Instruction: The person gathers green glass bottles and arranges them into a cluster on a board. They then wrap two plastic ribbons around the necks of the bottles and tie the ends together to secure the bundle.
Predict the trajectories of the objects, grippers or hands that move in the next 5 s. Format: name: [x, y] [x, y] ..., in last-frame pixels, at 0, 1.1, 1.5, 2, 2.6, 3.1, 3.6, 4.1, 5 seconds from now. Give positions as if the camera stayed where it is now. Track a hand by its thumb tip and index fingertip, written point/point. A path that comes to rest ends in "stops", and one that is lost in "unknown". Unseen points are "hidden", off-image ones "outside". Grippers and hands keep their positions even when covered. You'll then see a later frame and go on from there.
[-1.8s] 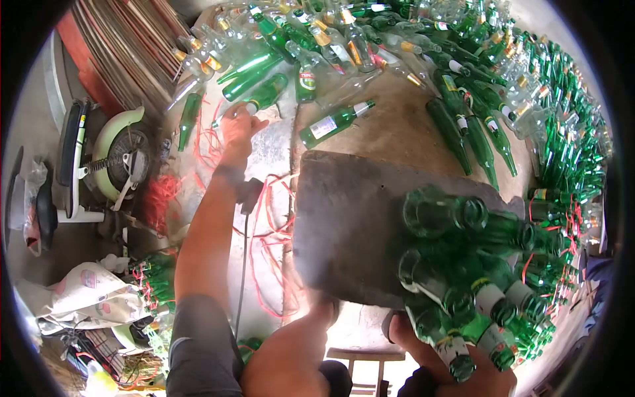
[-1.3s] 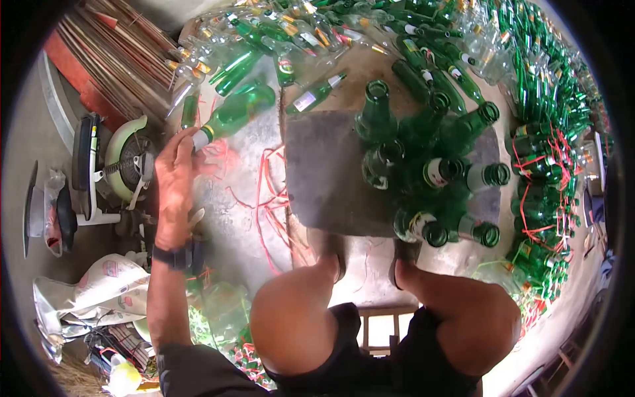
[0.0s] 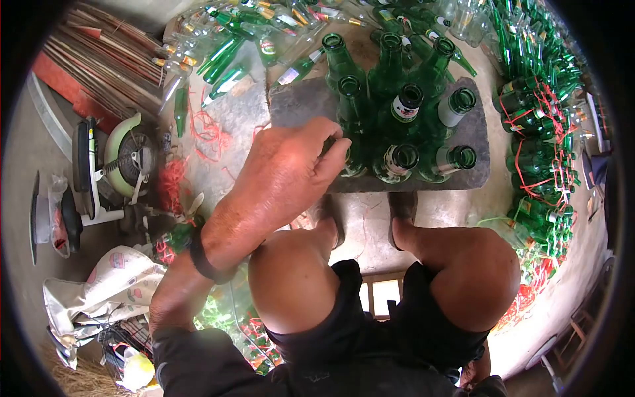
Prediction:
green beer bottle with white labels: [299, 70] [299, 70] [299, 70] [299, 70] [296, 73] [282, 80] [230, 96] [153, 140] [505, 348]
left hand: [336, 146]/[332, 137] [265, 128]/[270, 119] [260, 102]/[256, 96] [279, 94]/[274, 81] [284, 98]/[277, 86] [276, 94]/[268, 100] [216, 124]/[225, 122] [147, 259]/[179, 191] [443, 389]/[469, 350]
right hand: [467, 206]/[419, 195] [423, 232]/[425, 222] [417, 230]/[419, 220] [414, 222]/[416, 213] [411, 216]/[412, 209] [407, 221]/[407, 213] [402, 235]/[400, 228] [498, 274]/[498, 266] unknown

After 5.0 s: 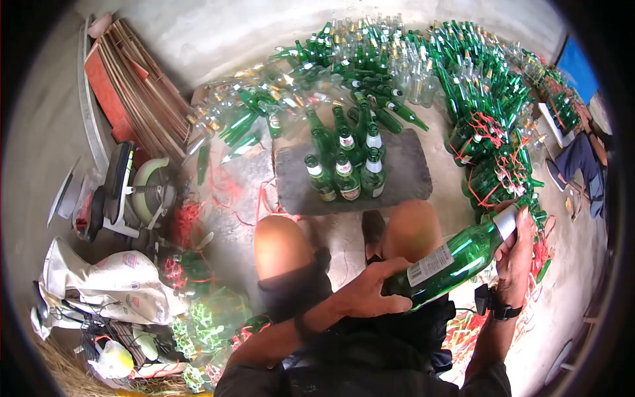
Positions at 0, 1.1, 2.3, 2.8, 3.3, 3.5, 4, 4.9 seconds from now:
green beer bottle with white labels: [451, 262] [447, 208] [433, 215] [438, 213] stops
left hand: [406, 306]/[418, 272] [293, 247]/[289, 233] [296, 249]/[290, 238] [294, 247]/[292, 236] [297, 238]/[296, 225] [302, 211]/[303, 196] [330, 195]/[315, 186] [334, 194]/[324, 179]
right hand: [525, 205]/[503, 207] [453, 196]/[461, 199] [435, 211]/[443, 209] [428, 243]/[434, 235] [432, 257]/[432, 250] [435, 235]/[434, 230] [395, 199]/[403, 172] [377, 197]/[382, 162]

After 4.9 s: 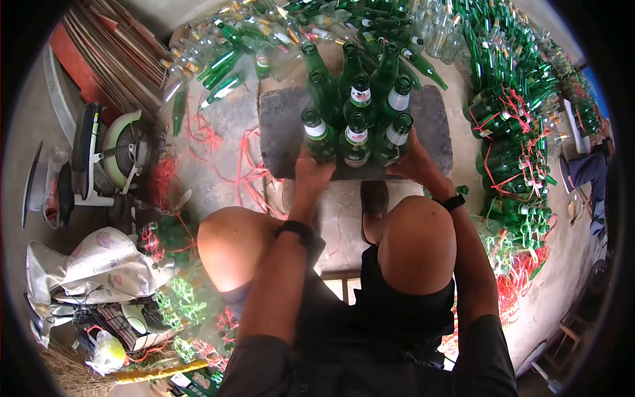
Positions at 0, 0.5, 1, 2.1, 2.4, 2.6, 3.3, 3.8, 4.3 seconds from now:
left hand: [334, 158]/[322, 137] [334, 160]/[325, 140] [335, 162]/[326, 144] [339, 195]/[340, 189] [353, 238]/[356, 215] [305, 243]/[306, 223] [262, 211]/[270, 206] [269, 216]/[273, 201] [269, 223]/[275, 204]
right hand: [388, 167]/[399, 124] [387, 169]/[401, 120] [391, 170]/[404, 123] [449, 281]/[451, 269] [446, 300]/[448, 288] [446, 306]/[446, 296] [441, 309]/[441, 301] [437, 314]/[437, 308] [445, 320]/[445, 318]

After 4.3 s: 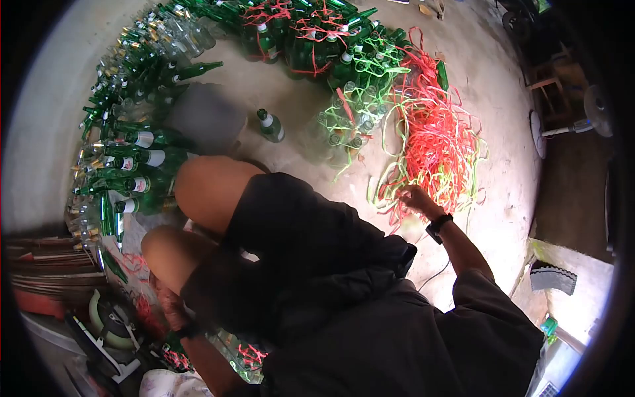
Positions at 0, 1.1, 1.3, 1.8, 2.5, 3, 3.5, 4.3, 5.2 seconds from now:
left hand: [169, 275]/[165, 261] [165, 298]/[154, 284] [166, 302]/[156, 290] [165, 299]/[154, 288] [166, 299]/[158, 289] [163, 298]/[154, 286] [171, 299]/[161, 286] [135, 269]/[136, 260] [269, 228]/[276, 219]
right hand: [400, 198]/[399, 196] [401, 153]/[400, 138] [398, 155]/[398, 143] [390, 173]/[390, 174] [403, 169]/[403, 168] [378, 215]/[371, 208] [375, 209]/[373, 201] [394, 183]/[392, 177] [431, 154]/[421, 152]

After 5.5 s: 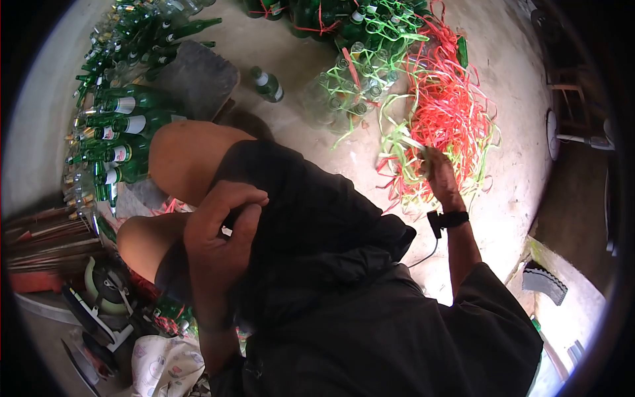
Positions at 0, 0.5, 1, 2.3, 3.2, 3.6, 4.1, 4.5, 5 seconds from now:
knotted red and green plastic ribbon: hidden [400, 150] [401, 150] [360, 137] [290, 126] [259, 99] [245, 156] [180, 172] [143, 174]
left hand: [249, 206]/[260, 197] [252, 205]/[263, 198] [255, 202]/[265, 194] [348, 161]/[350, 137] [186, 157]/[204, 150] [175, 161]/[176, 140] [247, 200]/[240, 148] [154, 219]/[176, 215] [104, 209]/[120, 217]
right hand: [430, 150]/[421, 149] [415, 155]/[412, 148] [411, 148]/[410, 141] [387, 128]/[363, 125] [440, 111]/[424, 108] [470, 96]/[429, 65] [258, 120]/[211, 90] [209, 139]/[189, 124] [176, 148]/[176, 131]

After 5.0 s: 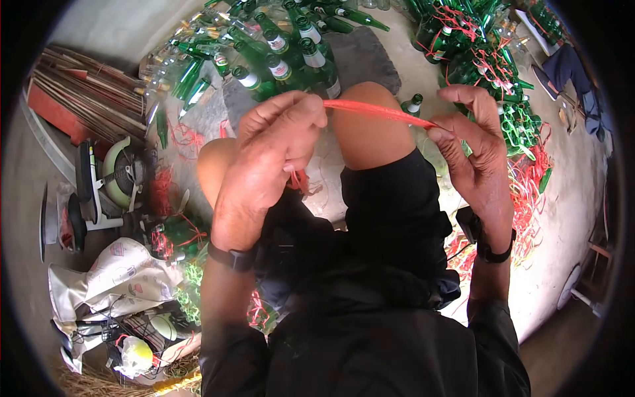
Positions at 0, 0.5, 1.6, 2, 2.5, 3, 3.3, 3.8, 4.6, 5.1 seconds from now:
knotted red and green plastic ribbon: [377, 111] [307, 67] [251, 6] [268, 36] [249, 80] [336, 53] [336, 53] [342, 68] [346, 75] [352, 77]
left hand: [310, 99]/[317, 121] [211, 70]/[221, 80] [194, 41]/[201, 43] [229, 59]/[235, 63] [250, 76]/[250, 87] [253, 88]/[259, 91] [243, 98]/[250, 97] [262, 108]/[263, 110] [280, 122]/[284, 123] [294, 124]/[300, 124]
right hand: [434, 126]/[438, 115] [415, 99]/[416, 109] outside [319, 16]/[317, 21] [329, 43]/[332, 51] [339, 57]/[344, 64] [345, 66]/[347, 72] [349, 76]/[352, 82] [356, 94]/[363, 102] [369, 108]/[376, 115]

